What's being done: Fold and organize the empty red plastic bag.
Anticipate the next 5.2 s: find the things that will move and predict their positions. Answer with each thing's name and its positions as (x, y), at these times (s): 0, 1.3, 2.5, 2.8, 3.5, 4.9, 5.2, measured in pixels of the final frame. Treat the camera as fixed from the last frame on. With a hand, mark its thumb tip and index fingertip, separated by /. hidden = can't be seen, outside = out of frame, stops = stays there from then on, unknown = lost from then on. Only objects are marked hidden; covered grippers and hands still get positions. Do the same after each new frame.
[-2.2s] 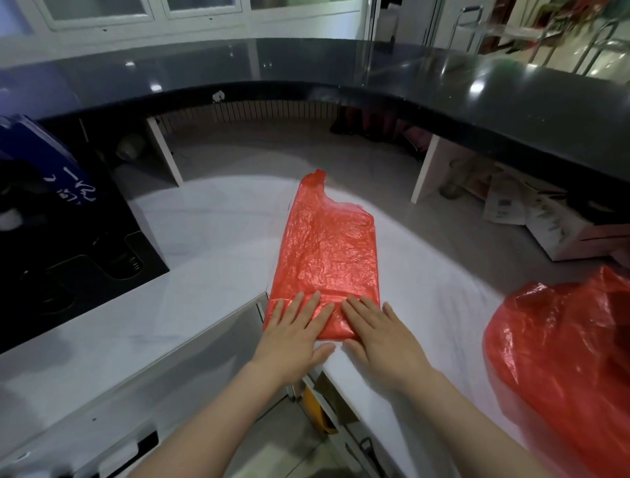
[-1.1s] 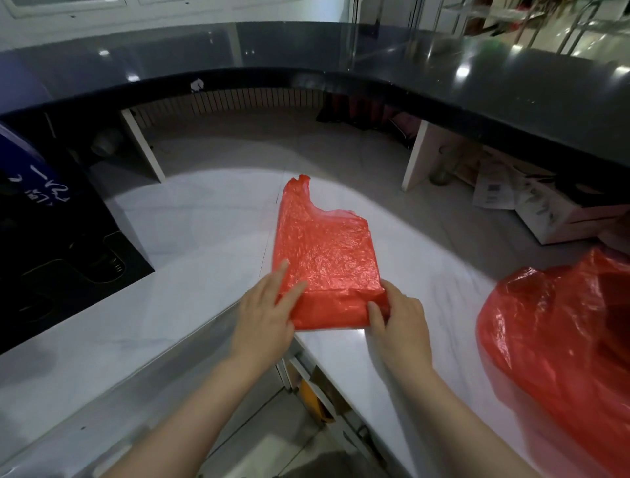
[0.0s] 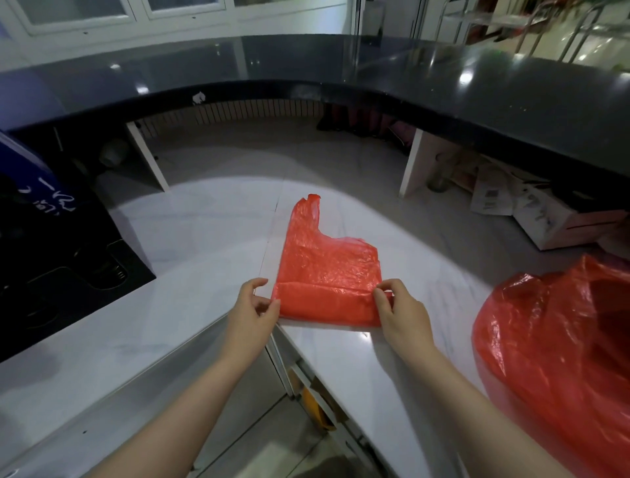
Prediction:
red plastic bag: (326, 273) (312, 257) (302, 254) (309, 250) (322, 222) (306, 217) (306, 217)
left hand: (279, 299)/(270, 281) (281, 324)/(283, 277) (274, 256)/(274, 244) (286, 251)/(292, 217) (292, 220)/(289, 218) (369, 323)/(391, 273) (403, 356)/(434, 303)
right hand: (377, 289)/(375, 291) (350, 296)/(353, 301) (351, 270)/(359, 264) (349, 262)/(361, 239) (359, 218)/(368, 224) (486, 452)/(510, 420) outside

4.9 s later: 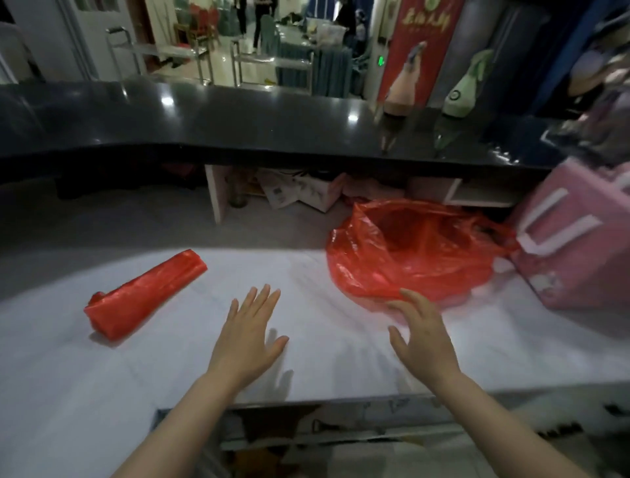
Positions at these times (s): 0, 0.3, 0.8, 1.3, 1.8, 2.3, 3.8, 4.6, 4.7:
red plastic bag: (413, 251) (413, 251) (422, 266) (462, 297) (475, 318) (436, 332) (402, 338) (429, 349) (428, 345)
left hand: (288, 327)/(276, 282) (326, 326)/(318, 278) (348, 325)/(319, 289) (412, 312)/(408, 299) (427, 304)/(406, 318) (364, 334)/(352, 341) (272, 462)/(278, 415) (300, 414)/(303, 378) (287, 390)/(294, 358)
right hand: (392, 333)/(388, 307) (434, 296)/(440, 268) (400, 288)/(391, 288) (507, 319)/(501, 274) (512, 317)/(498, 327) (533, 280)/(523, 281) (552, 348)/(543, 321) (560, 355)/(554, 350) (545, 331)/(539, 328)

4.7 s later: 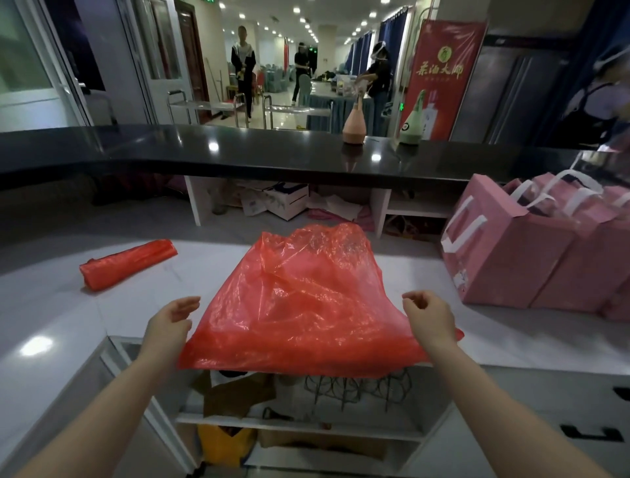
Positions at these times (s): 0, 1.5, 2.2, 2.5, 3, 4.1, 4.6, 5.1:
red plastic bag: (310, 306) (303, 298) (304, 285) (307, 286) (301, 289) (308, 296) (299, 295) (288, 284)
left hand: (185, 318)/(197, 299) (250, 246)/(261, 239) (276, 218)/(284, 210) (277, 222)/(280, 211) (241, 213)/(241, 210) (246, 223)/(238, 232) (249, 222)/(240, 227) (245, 230)/(226, 229)
right hand: (407, 299)/(402, 296) (375, 245)/(376, 240) (393, 247)/(393, 238) (402, 252)/(403, 239) (404, 253)/(407, 238) (419, 241)/(419, 236) (332, 237)/(332, 228) (283, 226)/(286, 233)

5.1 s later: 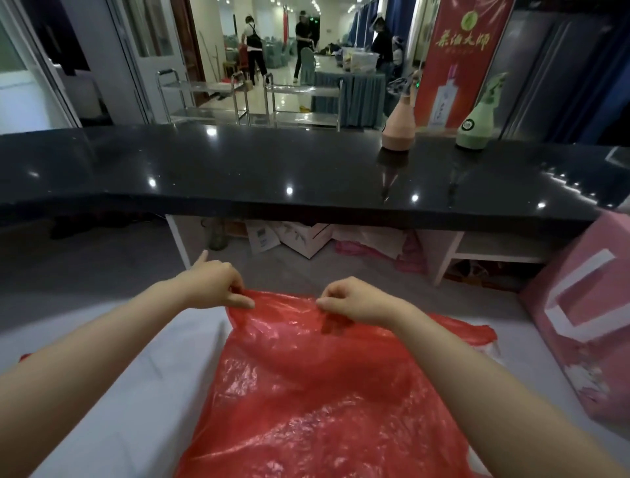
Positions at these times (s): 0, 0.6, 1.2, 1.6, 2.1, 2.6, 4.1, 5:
red plastic bag: (325, 394) (299, 377) (310, 372) (319, 372) (319, 374) (305, 382) (314, 364) (319, 384)
left hand: (255, 303)/(226, 303) (211, 276)/(214, 264) (235, 276)/(236, 276) (233, 281)/(236, 280) (226, 315)/(226, 296) (197, 374)/(201, 344) (208, 418)/(195, 385) outside/(183, 440)
right hand: (315, 305)/(319, 313) (416, 330)/(419, 332) (413, 314)/(419, 320) (426, 313)/(439, 310) (345, 332)/(356, 304) (257, 285)/(245, 278) (331, 381)/(328, 338) (502, 467)/(482, 442)

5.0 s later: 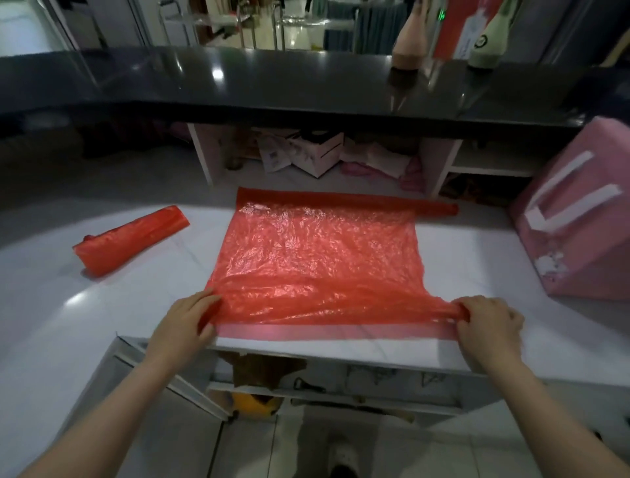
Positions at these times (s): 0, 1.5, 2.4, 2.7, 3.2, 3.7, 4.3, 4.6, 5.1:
red plastic bag: (323, 261) (327, 281) (333, 265) (321, 255) (329, 247) (332, 250) (323, 249) stops
left hand: (211, 325)/(217, 297) (189, 362)/(207, 324) (197, 254)/(204, 245) (185, 239)/(195, 233) (223, 266)/(225, 275) (236, 268)/(235, 270) (220, 262)/(219, 264) (228, 263)/(213, 252) (307, 239)/(292, 217)
right hand: (466, 322)/(453, 307) (417, 363)/(386, 326) (414, 347)/(455, 304) (410, 283)/(413, 264) (405, 253)/(410, 257) (411, 249)/(416, 256) (403, 238)/(412, 243) (407, 234)/(417, 231) (322, 239)/(320, 214)

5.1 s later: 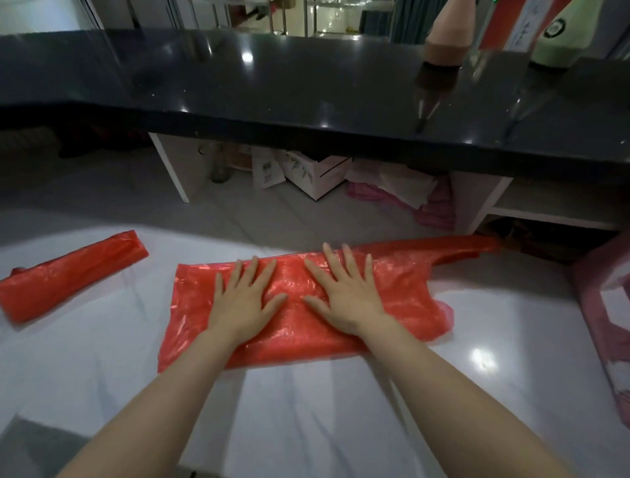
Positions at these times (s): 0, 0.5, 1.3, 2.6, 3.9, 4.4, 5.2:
red plastic bag: (305, 306) (315, 307) (279, 320) (327, 373) (329, 356) (332, 358) (325, 364)
left hand: (284, 293)/(272, 257) (284, 289)/(272, 257) (206, 341)/(186, 303) (215, 425)/(233, 414) (252, 385)/(244, 405) (261, 445)/(284, 404) outside/(284, 431)
right hand: (304, 295)/(307, 256) (384, 265)/(403, 241) (345, 310)/(350, 280) outside/(336, 447) (369, 464)/outside (375, 452)/(396, 439) outside/(350, 470)

